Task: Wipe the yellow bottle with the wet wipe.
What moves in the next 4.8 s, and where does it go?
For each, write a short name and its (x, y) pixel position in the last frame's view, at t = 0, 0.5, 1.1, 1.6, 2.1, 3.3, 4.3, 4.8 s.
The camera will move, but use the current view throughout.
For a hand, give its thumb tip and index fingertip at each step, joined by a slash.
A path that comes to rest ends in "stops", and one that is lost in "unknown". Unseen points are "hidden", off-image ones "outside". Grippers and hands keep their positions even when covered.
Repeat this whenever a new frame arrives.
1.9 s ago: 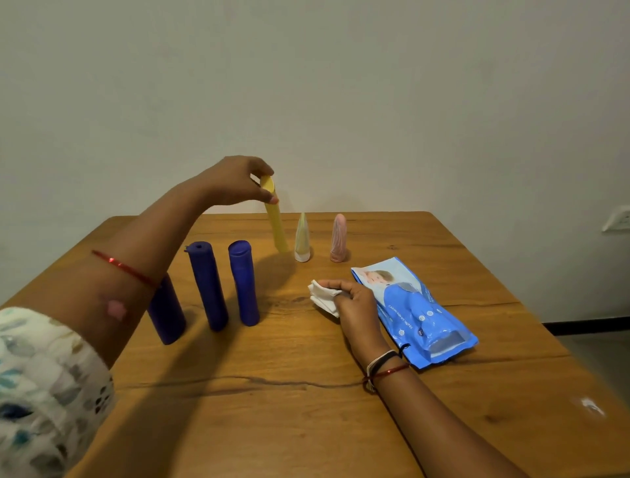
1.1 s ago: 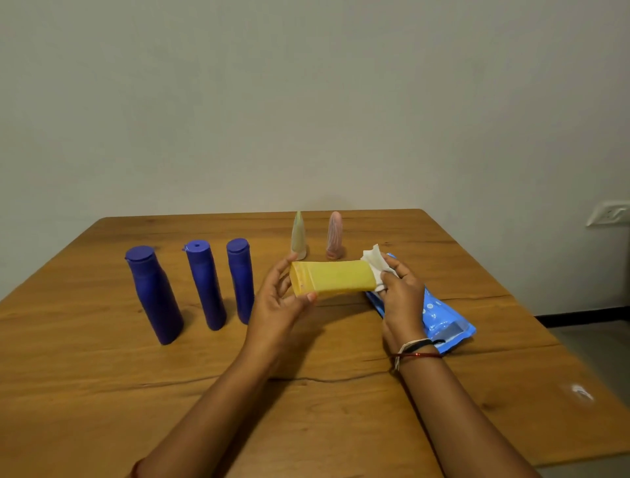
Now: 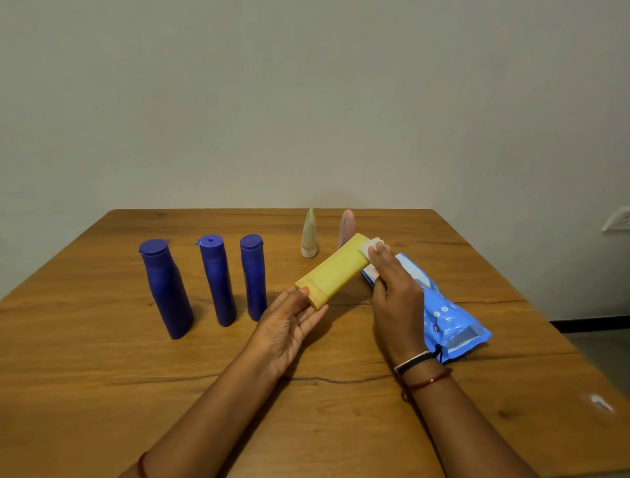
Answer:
yellow bottle: (335, 270) (333, 268) (339, 269) (339, 281) (355, 275) (334, 268) (326, 262) (332, 266)
white wet wipe: (371, 247) (325, 279) (320, 275) (359, 258) (329, 269) (314, 287) (335, 268) (333, 269)
right hand: (383, 277)/(374, 244) (347, 307)/(322, 282) (335, 312)/(314, 280) (373, 290)/(356, 258) (344, 305)/(323, 271) (335, 312)/(311, 291) (358, 303)/(334, 272) (356, 302)/(333, 270)

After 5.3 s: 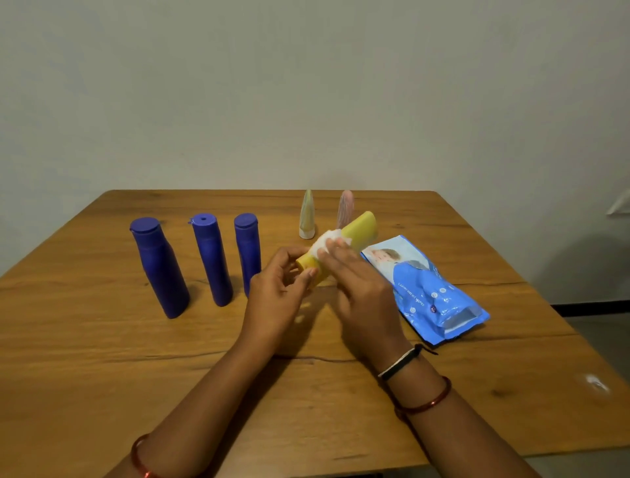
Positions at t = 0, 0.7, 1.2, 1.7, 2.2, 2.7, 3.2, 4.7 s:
yellow bottle: (341, 244) (341, 259) (344, 261) (350, 255) (334, 258) (316, 266) (329, 273) (335, 270)
white wet wipe: (329, 242) (352, 240) (376, 239) (324, 253) (345, 247) (314, 256) (322, 257) (335, 248)
left hand: (313, 271)/(312, 248) (318, 279)/(304, 235) (318, 282)/(308, 238) (315, 280)/(305, 235) (319, 271)/(303, 244) (316, 266)/(319, 241) (321, 272)/(323, 245) (323, 294)/(310, 251)
right hand: (343, 281)/(324, 245) (369, 272)/(347, 239) (395, 261)/(377, 231) (340, 287)/(319, 252) (357, 264)/(347, 243) (344, 286)/(315, 249) (350, 280)/(324, 252) (353, 279)/(332, 244)

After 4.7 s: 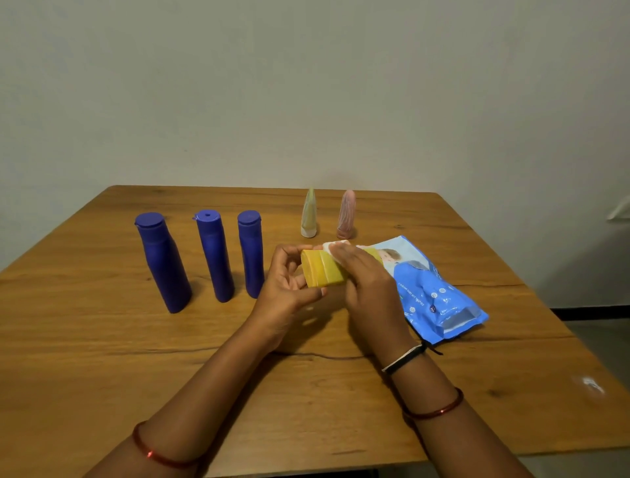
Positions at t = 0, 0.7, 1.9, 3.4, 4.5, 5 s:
yellow bottle: (336, 268) (333, 260) (347, 263) (343, 261) (330, 283) (331, 276)
white wet wipe: (336, 246) (337, 246) (381, 248) (388, 273) (318, 250) (347, 233)
left hand: (324, 292)/(312, 249) (319, 282)/(304, 246) (326, 282)/(313, 248) (331, 281)/(307, 245) (336, 277)/(323, 231) (341, 280)/(324, 233)
right hand: (353, 277)/(333, 243) (355, 279)/(334, 245) (397, 260)/(376, 238) (401, 274)/(385, 251) (351, 268)/(318, 252) (382, 243)/(350, 226)

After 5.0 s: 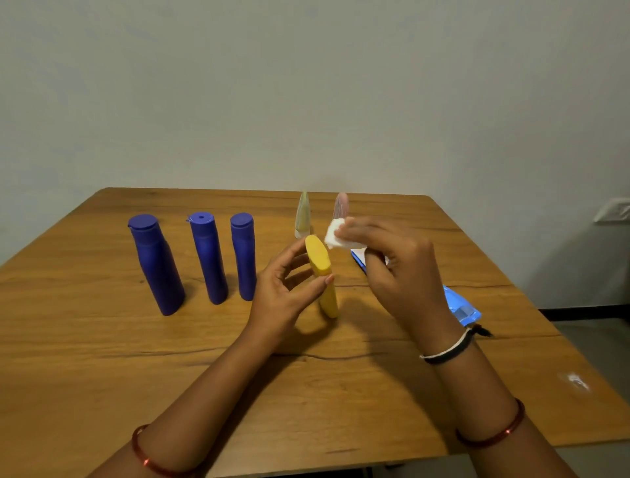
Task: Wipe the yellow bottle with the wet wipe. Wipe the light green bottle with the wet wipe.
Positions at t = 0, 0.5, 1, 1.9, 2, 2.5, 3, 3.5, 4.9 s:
yellow bottle: (324, 277) (321, 290) (322, 287) (292, 234) (292, 240) (284, 252) stops
white wet wipe: (339, 235) (317, 260) (327, 243) (351, 288) (353, 289) (354, 289) (355, 290) (359, 285) (367, 253)
left hand: (334, 281)/(316, 235) (329, 276)/(317, 234) (339, 274)/(316, 230) (304, 228)/(302, 190) (302, 228)/(297, 193) (295, 240)/(296, 204) (289, 240)/(287, 205) (291, 229)/(285, 192) (307, 203)/(305, 188)
right hand: (373, 244)/(342, 227) (355, 264)/(322, 260) (338, 255)/(322, 228) (364, 301)/(349, 271) (366, 302)/(352, 272) (367, 300)/(353, 271) (366, 300)/(354, 270) (371, 294)/(359, 264) (377, 262)/(367, 237)

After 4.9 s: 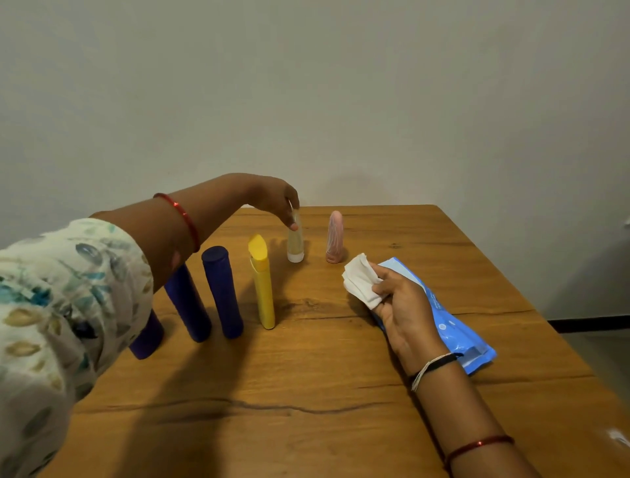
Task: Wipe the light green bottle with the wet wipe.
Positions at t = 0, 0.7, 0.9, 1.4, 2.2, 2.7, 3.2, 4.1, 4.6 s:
light green bottle with white cap: (295, 238) (299, 215) (309, 189) (345, 252) (352, 251) (328, 263) (324, 276) (340, 268) (343, 268)
white wet wipe: (362, 281) (363, 279) (361, 278) (359, 284) (376, 282) (372, 271) (366, 278) (375, 284) (329, 281)
left hand: (296, 225)/(296, 207) (301, 200)/(294, 188) (306, 169)/(301, 157) (344, 218)/(347, 211) (357, 284)/(350, 265) (352, 283)/(338, 264) (343, 293)/(335, 277) (331, 291)/(318, 281) (318, 282)/(324, 286)
right hand: (373, 292)/(361, 264) (375, 294)/(363, 264) (374, 289)/(368, 259) (364, 276)/(349, 259) (351, 281)/(358, 264) (350, 286)/(358, 251) (370, 295)/(363, 263) (383, 270)/(381, 270) (352, 307)/(328, 281)

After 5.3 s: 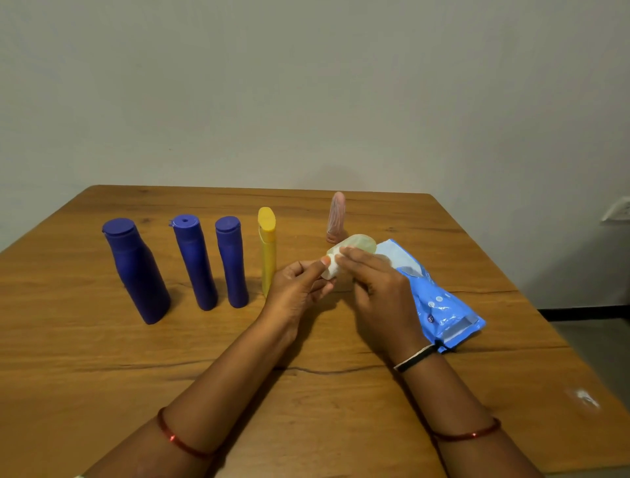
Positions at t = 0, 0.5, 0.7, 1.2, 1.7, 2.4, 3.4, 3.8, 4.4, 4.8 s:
light green bottle with white cap: (350, 250) (355, 256) (351, 264) (354, 259) (351, 267) (355, 266) (359, 267) (355, 256) stops
white wet wipe: (335, 260) (339, 262) (361, 250) (340, 257) (345, 256) (337, 264) (362, 249) (375, 234) (369, 237) (365, 248)
left hand: (328, 257)/(330, 263) (335, 265)/(334, 269) (338, 269)/(333, 269) (337, 272)/(333, 265) (341, 276)/(334, 265) (341, 280)/(342, 263) (347, 281)/(339, 263) (337, 267)/(332, 260) stops
right hand: (358, 280)/(338, 256) (357, 281)/(337, 260) (378, 272)/(359, 251) (361, 280)/(338, 256) (360, 278)/(340, 255) (351, 281)/(328, 258) (381, 270)/(362, 245) (385, 263)/(371, 232) (384, 268)/(369, 236) (384, 270)/(366, 246)

